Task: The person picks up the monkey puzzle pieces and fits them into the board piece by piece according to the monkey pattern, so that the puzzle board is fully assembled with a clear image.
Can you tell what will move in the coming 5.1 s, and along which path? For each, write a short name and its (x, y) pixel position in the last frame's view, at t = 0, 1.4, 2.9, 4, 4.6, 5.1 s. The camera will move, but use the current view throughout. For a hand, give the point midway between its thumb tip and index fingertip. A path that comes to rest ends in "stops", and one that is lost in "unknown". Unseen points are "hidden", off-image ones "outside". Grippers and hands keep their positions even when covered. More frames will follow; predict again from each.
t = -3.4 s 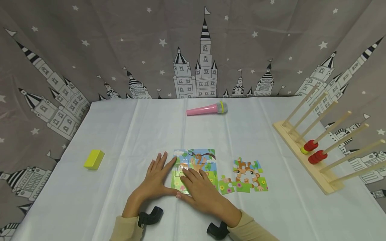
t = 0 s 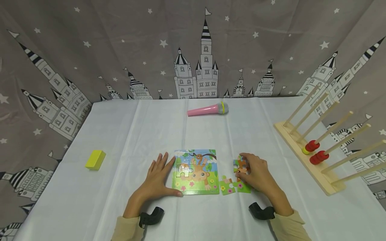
puzzle piece with monkey body and face: (241, 167) (239, 166) (222, 169) (197, 166) stops
right hand: (230, 164) (228, 162) (211, 168) (185, 166) stops

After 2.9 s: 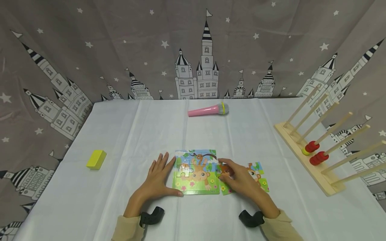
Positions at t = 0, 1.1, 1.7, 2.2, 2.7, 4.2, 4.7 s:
puzzle piece with monkey body and face: (222, 169) (198, 165) (197, 167) (197, 167) (196, 167) (194, 168) (197, 170)
right hand: (211, 168) (186, 166) (186, 166) (185, 167) (185, 170) (184, 170) (194, 168)

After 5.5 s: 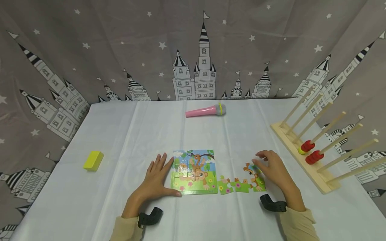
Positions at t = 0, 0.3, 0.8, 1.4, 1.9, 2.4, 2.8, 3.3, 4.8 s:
puzzle piece with monkey eye and blue sky: (252, 169) (252, 169) (252, 168) (253, 168) (254, 166) (254, 167) (253, 168) (253, 167) (210, 167)
right hand: (246, 158) (248, 160) (246, 163) (245, 166) (245, 162) (242, 166) (242, 167) (242, 167) (202, 165)

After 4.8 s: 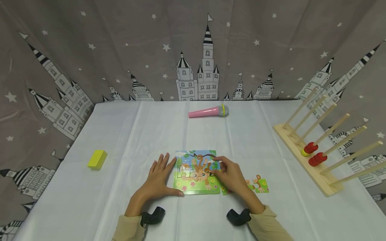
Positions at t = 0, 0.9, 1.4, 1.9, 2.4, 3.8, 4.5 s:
right hand: (205, 165) (199, 165) (200, 167) (199, 168) (199, 169) (219, 185) (220, 188)

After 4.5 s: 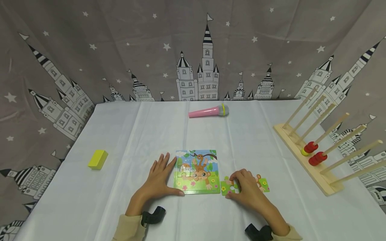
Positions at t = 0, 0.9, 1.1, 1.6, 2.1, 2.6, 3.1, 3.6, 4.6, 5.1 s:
green corner puzzle piece with flowers: (228, 187) (227, 189) (227, 189) (225, 184) (204, 179) (186, 180) (183, 182) stops
right hand: (221, 188) (221, 188) (221, 188) (219, 181) (199, 175) (180, 176) (177, 178) (178, 179) (177, 183) (178, 183)

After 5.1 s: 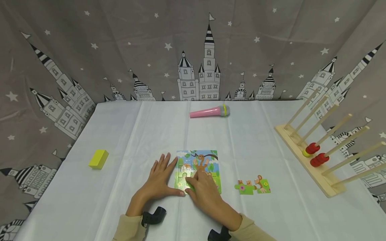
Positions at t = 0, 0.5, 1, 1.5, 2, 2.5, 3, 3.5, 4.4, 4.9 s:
green edge puzzle piece with pink flower: (245, 188) (245, 188) (245, 188) (245, 188) (246, 187) (246, 188) (246, 186) (245, 184) (221, 176) (200, 182)
right hand: (179, 184) (196, 186) (231, 180) (238, 181) (236, 183) (236, 184) (235, 182) (234, 181) (210, 170) (189, 179)

